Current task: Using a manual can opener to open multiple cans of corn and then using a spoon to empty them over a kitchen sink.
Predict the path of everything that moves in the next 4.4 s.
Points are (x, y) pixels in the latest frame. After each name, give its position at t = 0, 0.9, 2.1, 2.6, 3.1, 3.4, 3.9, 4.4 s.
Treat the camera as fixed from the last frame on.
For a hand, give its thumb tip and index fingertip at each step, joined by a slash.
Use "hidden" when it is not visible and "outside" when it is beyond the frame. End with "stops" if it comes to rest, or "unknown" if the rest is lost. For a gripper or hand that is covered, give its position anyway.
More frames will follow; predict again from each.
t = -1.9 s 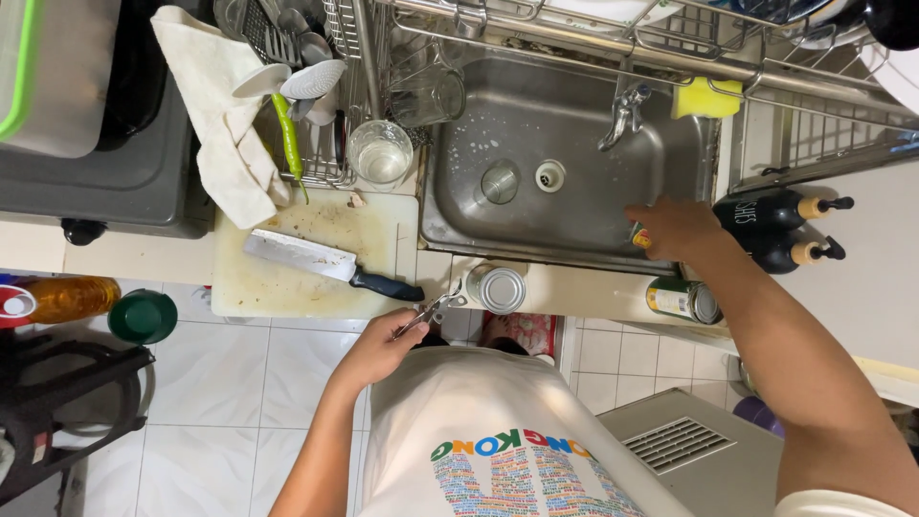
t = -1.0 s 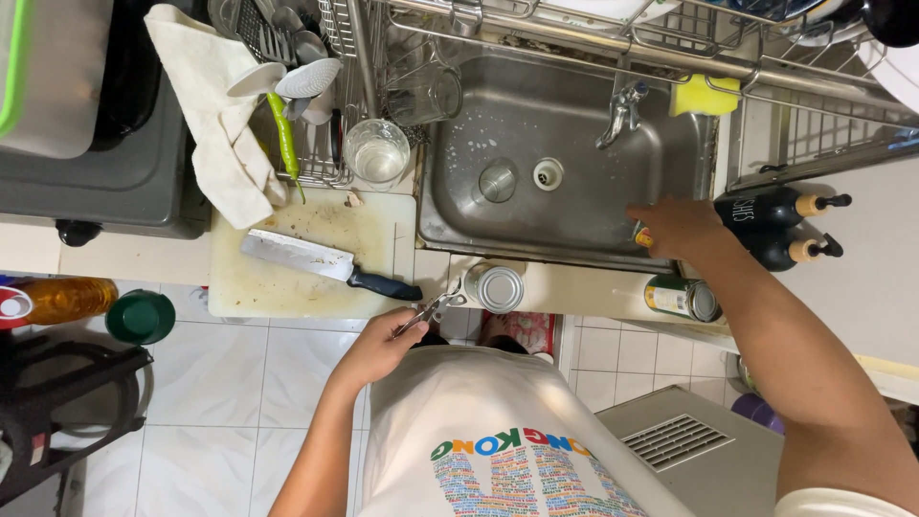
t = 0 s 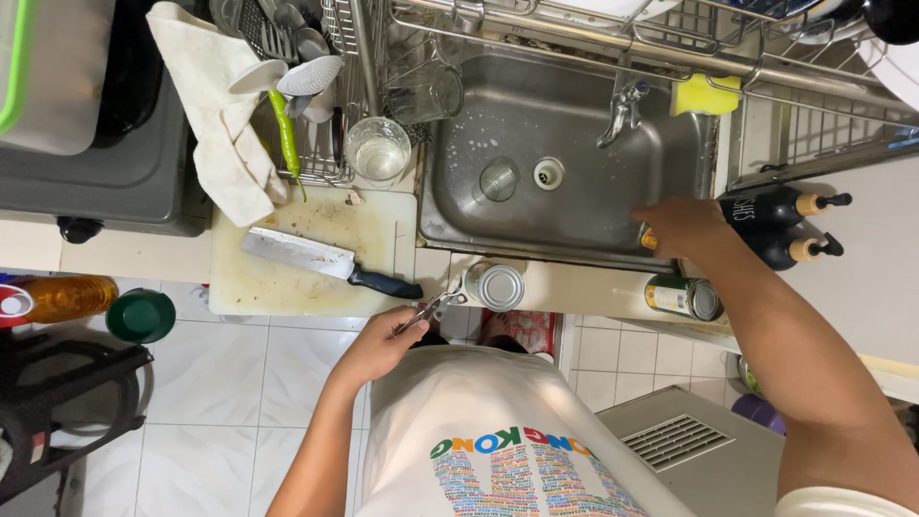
yellow-labelled corn can: (655, 237) (654, 237) (653, 236) (653, 235) (653, 235) (667, 228) (668, 220) (674, 220)
left hand: (421, 326)/(416, 342) (420, 328)/(415, 344) (419, 329)/(415, 345) (420, 330)/(415, 344) (419, 329)/(416, 344) (417, 330)/(414, 345) (418, 326)/(394, 345) (420, 325)/(394, 344)
right hand: (663, 250)/(629, 212) (664, 250)/(630, 216) (660, 249)/(627, 212) (660, 249)/(625, 213) (661, 249)/(628, 211) (676, 246)/(646, 202) (675, 238)/(656, 204) (677, 241)/(649, 204)

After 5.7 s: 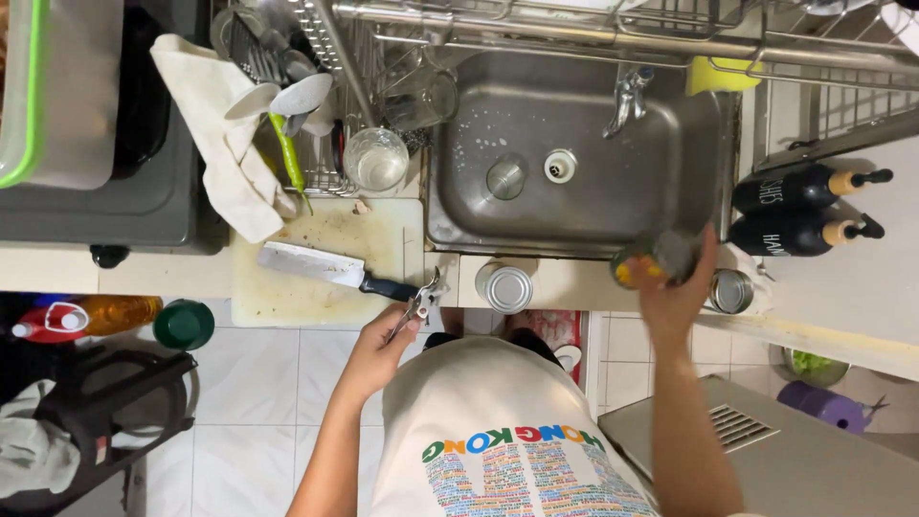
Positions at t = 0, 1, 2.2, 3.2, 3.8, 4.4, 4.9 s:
metal manual can opener: (419, 303) (540, 303) stops
yellow-labelled corn can: (650, 264) (647, 289) stops
left hand: (415, 322)/(416, 339) (538, 324)/(542, 344) (550, 328)/(542, 342) (540, 312)/(547, 335) (534, 306)/(537, 335) (528, 307)/(527, 339) (535, 308)/(525, 340)
right hand: (623, 260)/(709, 227) (552, 317)/(553, 308) (541, 312)/(538, 314) (551, 314)/(555, 281) (541, 312)/(546, 282) (551, 279)/(545, 309) (543, 315)/(556, 286)

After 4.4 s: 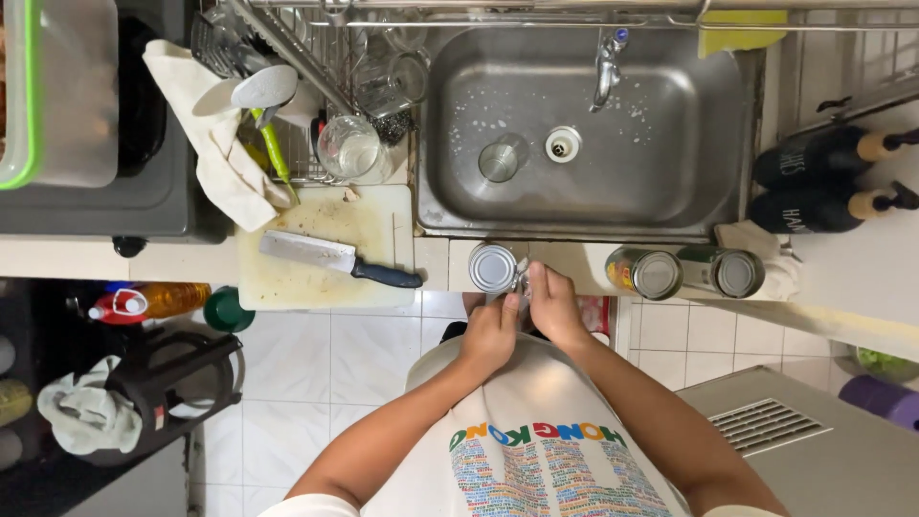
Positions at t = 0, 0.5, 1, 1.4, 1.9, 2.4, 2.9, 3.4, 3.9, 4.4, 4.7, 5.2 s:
green-labelled can with silver lid: (492, 267) (499, 266) (501, 266) (502, 265) (505, 264) (506, 263) (509, 260) (511, 262) (512, 266) (516, 265) (514, 264) (511, 260)
right hand: (537, 261)/(534, 293) (527, 298)/(541, 269) (523, 299)/(538, 291) (541, 272)/(528, 308) (531, 297)/(545, 293) (550, 287)/(553, 271) (548, 270)/(544, 291) (531, 308)/(547, 275) (529, 296)/(549, 303) (561, 273)/(546, 294) (531, 305)/(552, 280) (550, 266)/(533, 304)

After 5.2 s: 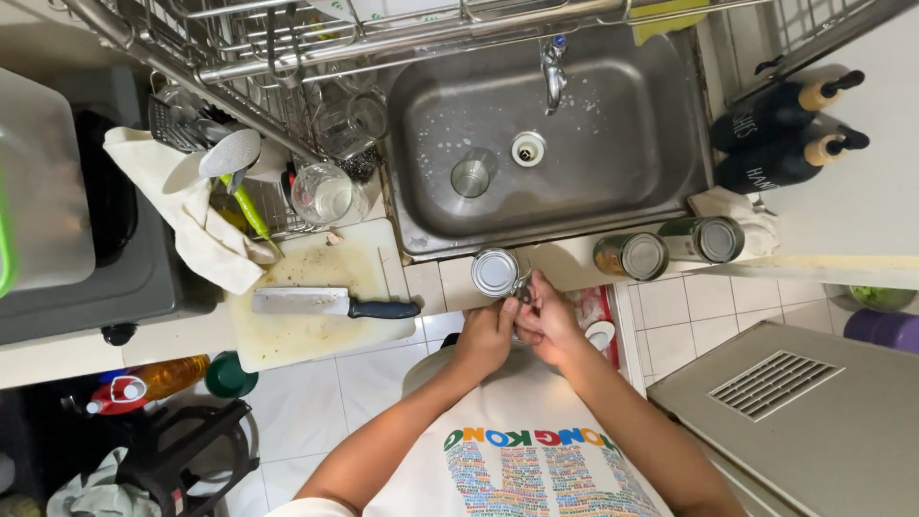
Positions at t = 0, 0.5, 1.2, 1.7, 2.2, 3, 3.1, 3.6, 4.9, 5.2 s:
right hand: (535, 270)/(526, 309) (520, 309)/(534, 272) (537, 262)/(523, 301) (523, 306)/(537, 268) (536, 269)/(531, 300) (526, 301)/(532, 270) (526, 289)/(541, 291) (538, 261)/(534, 293) (534, 298)/(547, 282) (543, 268)/(539, 296)

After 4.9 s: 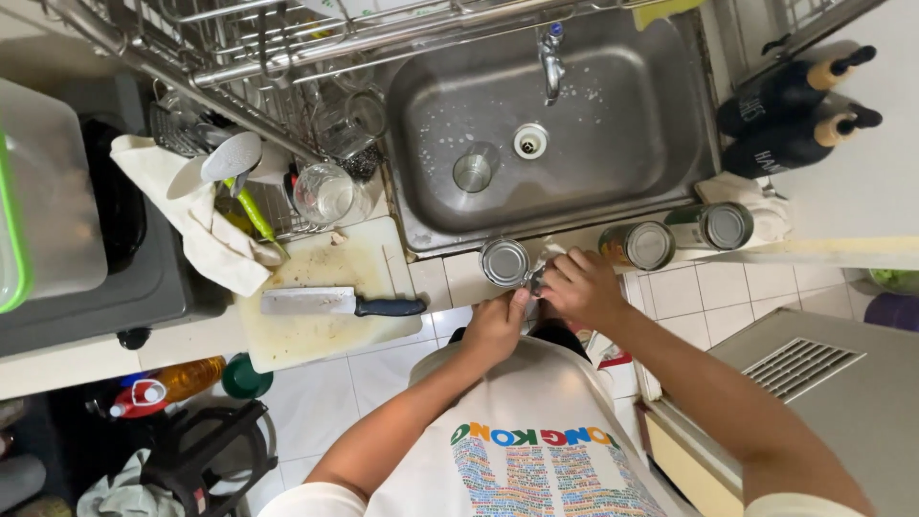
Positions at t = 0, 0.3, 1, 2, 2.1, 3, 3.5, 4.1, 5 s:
metal manual can opener: (533, 283) (530, 281) (531, 282) (537, 281) (536, 280) (537, 285) (536, 286) (533, 288) (538, 322)
left hand: (525, 289)/(524, 319) (523, 286)/(523, 317) (522, 285)/(522, 319) (529, 287)/(527, 313) (528, 287)/(526, 316) (529, 287)/(525, 315) (531, 287)/(529, 313) (530, 292)/(520, 306) (530, 338)/(512, 355)
right hand: (537, 294)/(550, 277) (546, 263)/(542, 292) (532, 295)/(548, 276) (538, 298)/(551, 271) (533, 292)/(554, 283) (535, 303)/(550, 272) (552, 264)/(549, 298) (566, 262)/(546, 296) (555, 289)/(559, 280)

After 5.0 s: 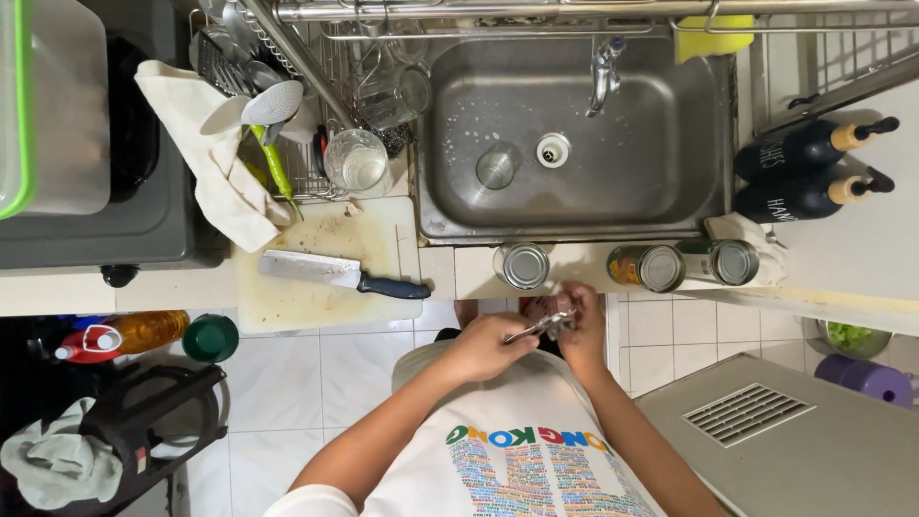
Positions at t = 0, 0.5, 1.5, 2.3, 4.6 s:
metal manual can opener: (541, 325) (453, 321) (467, 313) (491, 289) hidden
green-labelled can with silver lid: (523, 264) (522, 263) (638, 177) (679, 163) (664, 167)
left hand: (536, 338)/(515, 352) (455, 337)/(446, 353) (465, 329)/(449, 345) (495, 299)/(493, 315) unknown
right hand: (560, 296)/(564, 288) (496, 279)/(524, 254) (634, 211)/(620, 172) (690, 188)/(657, 161) (681, 193)/(650, 167)

